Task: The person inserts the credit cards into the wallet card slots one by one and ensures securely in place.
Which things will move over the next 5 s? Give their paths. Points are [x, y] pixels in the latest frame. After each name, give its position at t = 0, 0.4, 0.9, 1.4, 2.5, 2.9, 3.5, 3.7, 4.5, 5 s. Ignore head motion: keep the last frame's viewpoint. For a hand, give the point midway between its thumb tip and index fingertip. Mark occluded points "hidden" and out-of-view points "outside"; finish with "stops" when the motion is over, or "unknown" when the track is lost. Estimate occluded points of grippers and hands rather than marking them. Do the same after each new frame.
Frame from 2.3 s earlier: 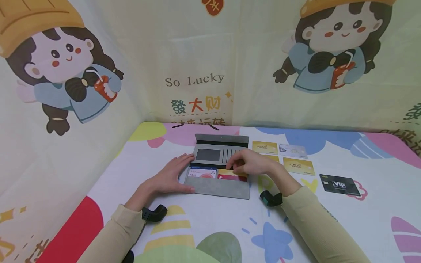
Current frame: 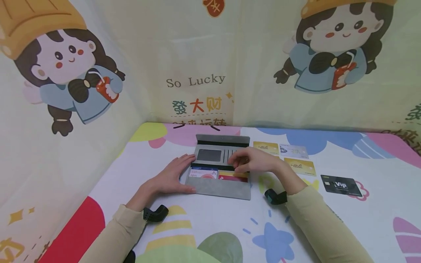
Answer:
right hand: [232, 169] [241, 167] [262, 168] [283, 166] [329, 172] [337, 174] [340, 177] [340, 180] [340, 186] [339, 184]

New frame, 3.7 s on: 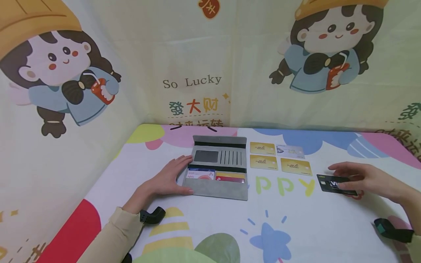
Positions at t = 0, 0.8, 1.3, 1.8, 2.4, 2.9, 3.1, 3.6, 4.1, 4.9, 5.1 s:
black VIP card: [337, 185] [337, 184] [335, 187] [323, 183] [295, 172] [273, 164] [266, 163] [253, 162] [240, 160] [230, 163] [230, 164]
right hand: [335, 179] [336, 185] [334, 183] [323, 176] [294, 167] [274, 159] [267, 157] [254, 156] [240, 154] [229, 157] [229, 159]

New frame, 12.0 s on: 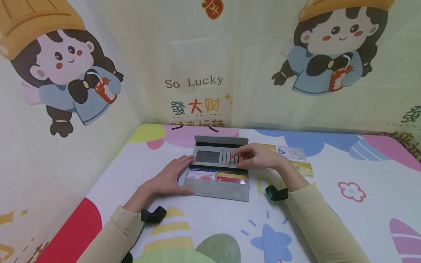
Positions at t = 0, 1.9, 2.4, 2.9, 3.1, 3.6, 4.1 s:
right hand: [235, 163] [285, 159] [294, 161] [303, 164] [305, 165] [307, 168] [307, 171]

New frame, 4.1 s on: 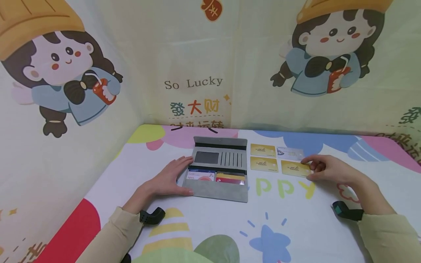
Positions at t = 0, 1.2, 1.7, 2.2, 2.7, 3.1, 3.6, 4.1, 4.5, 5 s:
gold card: [297, 169] [297, 170] [295, 168] [286, 164] [270, 160] [261, 159] [255, 158] [253, 159] stops
right hand: [306, 172] [305, 174] [304, 171] [294, 166] [279, 162] [269, 160] [261, 159] stops

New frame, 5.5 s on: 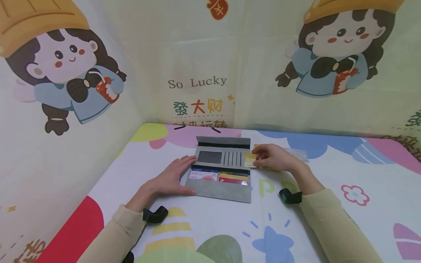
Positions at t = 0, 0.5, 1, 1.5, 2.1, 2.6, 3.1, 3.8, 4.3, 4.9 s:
right hand: [254, 161] [254, 162] [251, 162] [248, 162] [248, 162] [261, 161] [274, 164] [277, 168] stops

